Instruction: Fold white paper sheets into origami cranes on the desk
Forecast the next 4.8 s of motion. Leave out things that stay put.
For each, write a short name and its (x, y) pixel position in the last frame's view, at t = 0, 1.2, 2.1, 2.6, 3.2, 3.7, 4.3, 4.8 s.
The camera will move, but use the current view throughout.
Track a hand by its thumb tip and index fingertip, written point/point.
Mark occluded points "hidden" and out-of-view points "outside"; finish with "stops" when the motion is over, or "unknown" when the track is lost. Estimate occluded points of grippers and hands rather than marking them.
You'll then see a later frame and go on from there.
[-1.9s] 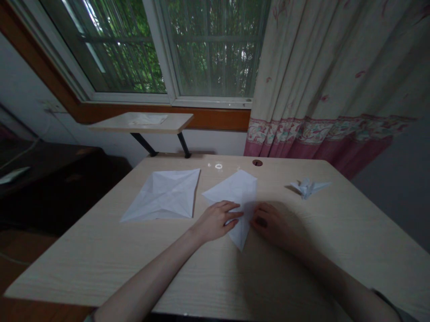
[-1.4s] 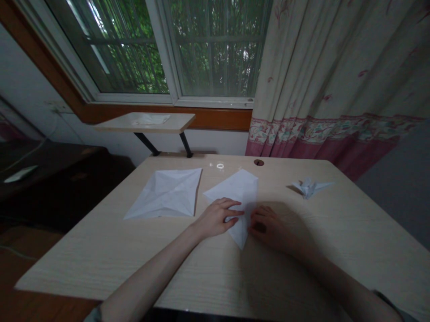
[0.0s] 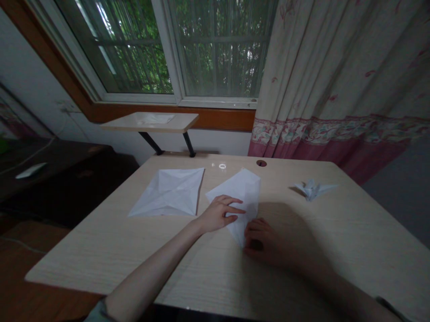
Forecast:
left hand: (238, 217)/(247, 214) (239, 219)/(249, 218) (232, 217)/(241, 219) (235, 216)/(242, 216) (245, 229)/(243, 223) (238, 207)/(232, 209) (233, 208)/(243, 202) (243, 218)/(249, 211)
right hand: (248, 250)/(251, 251) (266, 211)/(256, 200) (256, 218)/(255, 220) (256, 220)/(256, 223) (259, 214)/(260, 219) (260, 214)/(259, 218) (260, 211)/(255, 210) (261, 212)/(254, 206)

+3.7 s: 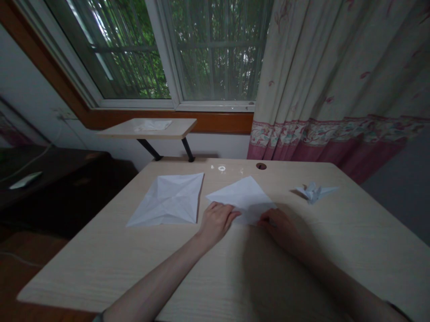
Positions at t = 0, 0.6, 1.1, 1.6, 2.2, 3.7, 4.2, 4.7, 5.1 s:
white origami paper folded into a small square: (245, 201) (243, 201) (242, 201) (243, 201) (247, 202) (256, 209) stops
left hand: (239, 213)/(234, 215) (234, 214)/(244, 207) (244, 224)/(250, 216) (241, 220)/(252, 213) (239, 216)/(243, 211) (241, 221)/(244, 212) (241, 221)/(245, 212) (238, 218)/(245, 211) (239, 216)/(240, 211)
right hand: (262, 218)/(261, 223) (262, 215)/(257, 214) (263, 217)/(255, 211) (262, 219)/(254, 211) (260, 224)/(254, 218) (264, 229)/(250, 227) (266, 225)/(253, 224) (263, 226)/(249, 222) (263, 227)/(249, 222)

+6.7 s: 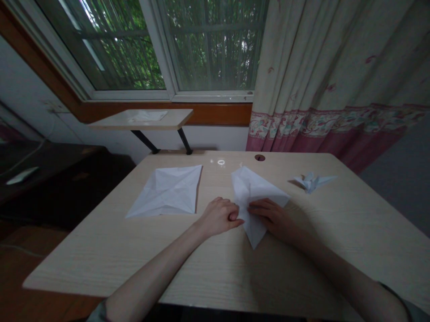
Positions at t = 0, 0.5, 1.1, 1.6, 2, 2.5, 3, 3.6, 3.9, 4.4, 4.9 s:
left hand: (242, 223)/(231, 220) (245, 234)/(233, 230) (248, 246)/(235, 240) (251, 251)/(235, 238) (248, 233)/(230, 228) (240, 210)/(227, 216) (245, 229)/(230, 227) (249, 245)/(233, 234) (246, 228)/(234, 232) (246, 224)/(250, 220) (245, 216)/(247, 209)
right hand: (260, 215)/(248, 213) (260, 215)/(248, 213) (260, 215)/(248, 214) (260, 214)/(247, 214) (258, 213)/(248, 213) (259, 213)/(247, 213) (258, 213)/(248, 213) (258, 215)/(247, 213) (263, 213)/(250, 209) (263, 211)/(250, 203) (261, 209)/(251, 201)

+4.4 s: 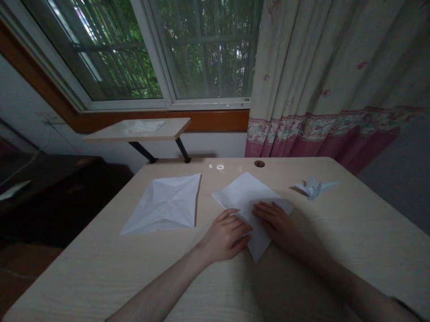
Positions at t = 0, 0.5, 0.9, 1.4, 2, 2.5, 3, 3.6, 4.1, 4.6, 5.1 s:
white origami paper folded into a small square: (251, 205) (249, 203) (247, 201) (248, 202) (246, 200) (245, 197) (245, 197) (245, 197) stops
left hand: (249, 236)/(253, 232) (247, 227)/(249, 219) (244, 223)/(243, 212) (251, 240)/(245, 211) (246, 229)/(249, 224) (240, 217)/(242, 216) (237, 213)/(238, 211) (236, 213)/(238, 211) (235, 214)/(236, 204) (238, 217)/(237, 207) (245, 222)/(239, 213)
right hand: (266, 221)/(252, 212) (264, 218)/(253, 209) (265, 217)/(254, 211) (268, 219)/(255, 212) (261, 220)/(251, 213) (264, 219)/(258, 217) (270, 203)/(270, 207) (271, 208)/(270, 196) (268, 216)/(260, 211) (260, 226)/(248, 222) (264, 222)/(251, 215)

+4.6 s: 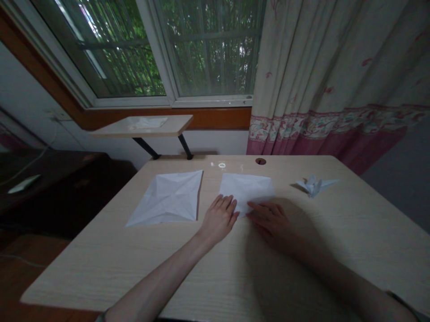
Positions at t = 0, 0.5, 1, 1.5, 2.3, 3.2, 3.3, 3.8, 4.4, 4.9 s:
left hand: (238, 212)/(238, 202) (245, 217)/(240, 208) (250, 227)/(245, 217) (243, 220)/(245, 215) (244, 222)/(249, 211) (244, 222)/(249, 212) (243, 222)/(249, 212) (243, 221)/(248, 212) (244, 226)/(251, 217) (245, 226)/(251, 216)
right hand: (260, 222)/(248, 218) (264, 217)/(251, 211) (265, 214)/(254, 208) (261, 215)/(254, 212) (263, 220)/(250, 219) (271, 209)/(260, 208) (271, 210)/(259, 208) (270, 210)/(260, 208) (267, 208)/(267, 212) (265, 210)/(266, 215)

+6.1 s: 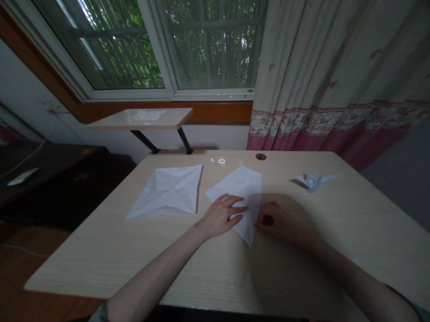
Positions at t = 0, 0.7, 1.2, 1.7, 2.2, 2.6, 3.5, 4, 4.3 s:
right hand: (260, 223)/(265, 226) (258, 238)/(262, 239) (257, 245)/(261, 246) (253, 233)/(258, 235) (265, 203)/(265, 208) (264, 205)/(266, 209) (264, 207)/(264, 211) (264, 206)/(264, 211) (267, 202)/(262, 202)

